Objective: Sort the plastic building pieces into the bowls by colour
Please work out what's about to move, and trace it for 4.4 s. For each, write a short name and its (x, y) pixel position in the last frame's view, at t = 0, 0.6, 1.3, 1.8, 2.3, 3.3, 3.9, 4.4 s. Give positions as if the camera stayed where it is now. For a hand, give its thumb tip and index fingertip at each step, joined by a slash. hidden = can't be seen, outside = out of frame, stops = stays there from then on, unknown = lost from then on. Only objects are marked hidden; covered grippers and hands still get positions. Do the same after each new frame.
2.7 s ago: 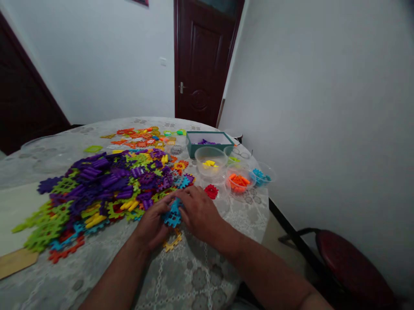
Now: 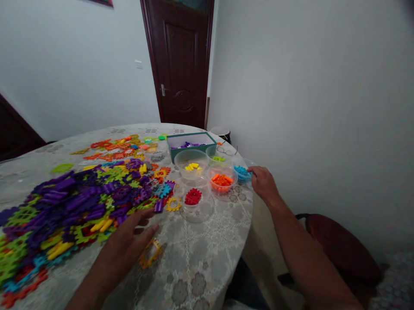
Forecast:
yellow square frame piece: (150, 253) (149, 228) (145, 228) (141, 228) (142, 233) (189, 170) hidden hidden
yellow toothed ring: (173, 205) (173, 205) (162, 222) (162, 225) (162, 228) (194, 166) hidden hidden
left hand: (159, 230)/(154, 216) (151, 234)/(153, 216) (129, 221)/(135, 210) (153, 228)/(156, 216) (156, 237)/(156, 209) (143, 225)/(143, 215) (148, 231)/(135, 207) (153, 227)/(133, 205)
right hand: (253, 175)/(246, 173) (186, 253)/(172, 244) (164, 230)/(156, 220) (156, 238)/(144, 224) (157, 234)/(152, 231) (192, 157)/(192, 157) (140, 192)/(151, 179) (149, 191)/(158, 188)

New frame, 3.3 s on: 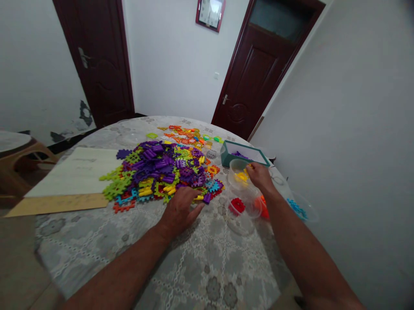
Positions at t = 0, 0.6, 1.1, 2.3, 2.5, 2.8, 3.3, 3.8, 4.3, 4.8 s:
purple tube block: hidden hidden hidden hidden hidden hidden hidden (203, 212) (203, 214) (182, 255)
blue gear piece: hidden hidden hidden hidden hidden hidden hidden (198, 196) (199, 193) (197, 180)
left hand: (202, 204)/(203, 196) (198, 211)/(198, 186) (200, 210)/(195, 184) (200, 215)/(199, 185) (202, 217)/(200, 186) (202, 218)/(202, 192) (201, 221)/(205, 194) (200, 212)/(209, 195) (201, 207)/(210, 197) (204, 187)/(199, 179)
right hand: (249, 166)/(247, 167) (201, 176)/(210, 169) (204, 179)/(209, 179) (206, 190)/(204, 188) (207, 190)/(205, 188) (208, 192)/(205, 186) (211, 183)/(205, 188) (210, 187)/(204, 188) (211, 187)/(204, 187) (213, 184)/(203, 182)

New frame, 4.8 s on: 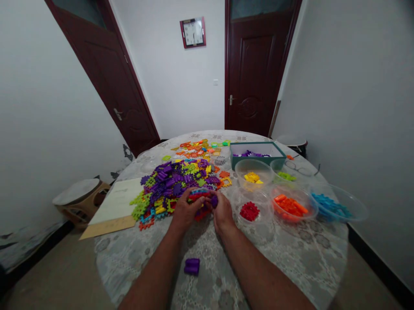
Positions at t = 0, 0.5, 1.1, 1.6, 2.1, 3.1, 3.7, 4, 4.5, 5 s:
purple tube block: (191, 266) (191, 266) (190, 272) (234, 158) hidden hidden hidden hidden hidden hidden
purple tube block: (214, 201) (200, 198) (197, 202) (202, 205) (202, 206) (245, 156) hidden hidden hidden hidden
grey gear piece: hidden hidden hidden hidden hidden hidden (200, 191) (209, 166) (208, 162) (209, 162)
red frame piece: (199, 196) (178, 192) (174, 192) (181, 193) (182, 193) (187, 192) (192, 195) (195, 194) stops
yellow tube block: hidden (185, 201) (181, 203) (187, 204) (187, 204) (191, 206) (193, 210) (195, 208) stops
purple tube block: hidden hidden (180, 211) (185, 211) (186, 212) (188, 214) (190, 218) (192, 217) stops
left hand: (204, 197)/(201, 190) (184, 190)/(186, 191) (178, 192)/(186, 193) (185, 194)/(193, 196) (184, 194)/(193, 195) (190, 195)/(197, 196) (195, 198)/(202, 197) (198, 196)/(202, 198) (198, 193)/(200, 196) (196, 193)/(202, 194)
right hand: (217, 192)/(209, 191) (213, 194)/(210, 189) (192, 282)/(191, 269) (234, 166)/(230, 163) (244, 151)/(242, 146) (242, 164)/(238, 155) (203, 190)/(201, 189) (216, 166)/(216, 166) (215, 161)/(211, 159) (202, 190)/(202, 192)

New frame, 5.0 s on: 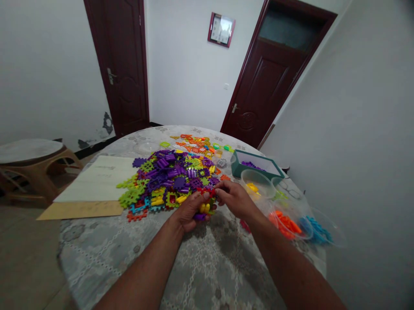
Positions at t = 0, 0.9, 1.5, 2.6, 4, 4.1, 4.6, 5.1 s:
red frame piece: (206, 191) (253, 193) hidden hidden hidden hidden hidden hidden
purple gear piece: hidden (212, 188) (218, 193) (237, 186) hidden hidden hidden hidden
blue gear piece: hidden hidden hidden (223, 198) (256, 193) (268, 196) (311, 204) (316, 221)
left hand: (210, 193)/(210, 195) (208, 189)/(208, 192) (215, 196)/(216, 201) (215, 196)/(214, 200) (213, 194)/(213, 196) stops
right hand: (215, 191)/(213, 192) (264, 199)/(261, 198) (232, 201)/(228, 195) (243, 189)/(243, 192) (263, 200)/(261, 199) (273, 202)/(271, 203) (318, 214)/(315, 211) (312, 216)/(305, 211)

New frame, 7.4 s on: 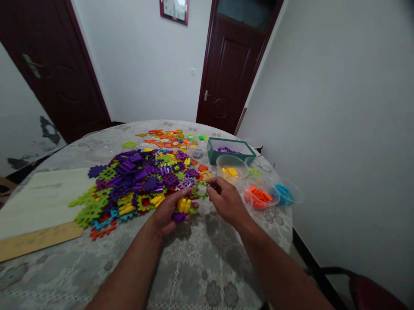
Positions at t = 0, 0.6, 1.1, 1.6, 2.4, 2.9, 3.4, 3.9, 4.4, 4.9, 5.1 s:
green frame piece: (202, 189) (254, 171) hidden hidden hidden hidden hidden hidden hidden hidden hidden
yellow tube block: (184, 206) (185, 201) (191, 204) (227, 166) hidden hidden hidden hidden hidden hidden hidden
flat green toothed piece: (191, 211) (184, 210) (181, 211) (186, 210) (184, 209) (256, 161) hidden hidden hidden hidden hidden
purple tube block: (179, 217) (179, 215) (180, 218) (180, 218) (180, 219) (180, 214) (185, 213) (206, 177) hidden hidden hidden
handful of purple and orange pieces: hidden hidden hidden hidden hidden hidden hidden hidden (193, 176) (186, 182) (185, 185)
left hand: (190, 191)/(195, 190) (185, 196)/(193, 189) (192, 200)/(198, 188) (184, 186)/(196, 187) (184, 186)/(199, 187) (179, 183)/(194, 186) (176, 182)/(194, 186) (180, 185)/(194, 190) (175, 187)/(177, 187) (180, 198)/(178, 187) (186, 205)/(182, 186)
right hand: (209, 189)/(204, 186) (262, 163)/(261, 158) (190, 213)/(187, 200) (228, 170)/(227, 162) (194, 213)/(186, 208) (262, 161)/(261, 158) (200, 211)/(191, 206) (207, 178)/(203, 179) (208, 163)/(203, 158) (190, 164)/(196, 162) (190, 163)/(197, 162)

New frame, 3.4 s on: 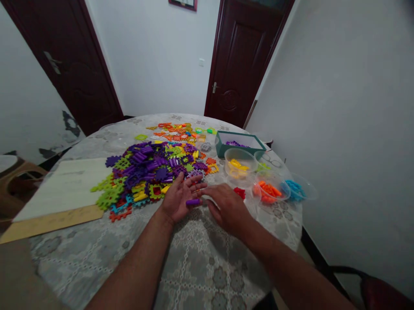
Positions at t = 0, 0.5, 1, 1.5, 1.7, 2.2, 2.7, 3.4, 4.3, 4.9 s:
purple tube block: (193, 202) (214, 169) hidden hidden hidden hidden hidden hidden hidden hidden
handful of purple and orange pieces: hidden hidden (201, 168) (194, 174) (193, 177) (193, 183) (193, 182) (195, 191) (195, 186) (194, 181)
left hand: (184, 173)/(202, 177) (189, 175)/(202, 182) (184, 177)/(186, 178) (188, 189)/(187, 178) (194, 195)/(190, 177) (195, 197)/(186, 175) (190, 199)/(193, 175) (197, 201)/(197, 176) (197, 195)/(193, 173) (190, 185)/(186, 171)
right hand: (208, 201)/(199, 196) (215, 170)/(211, 171) (216, 155)/(212, 150) (199, 156)/(204, 155) (198, 155)/(205, 155) (198, 161)/(200, 165) (199, 178)/(194, 181) (200, 178)/(195, 176) (207, 176)/(200, 174) (210, 173)/(204, 171)

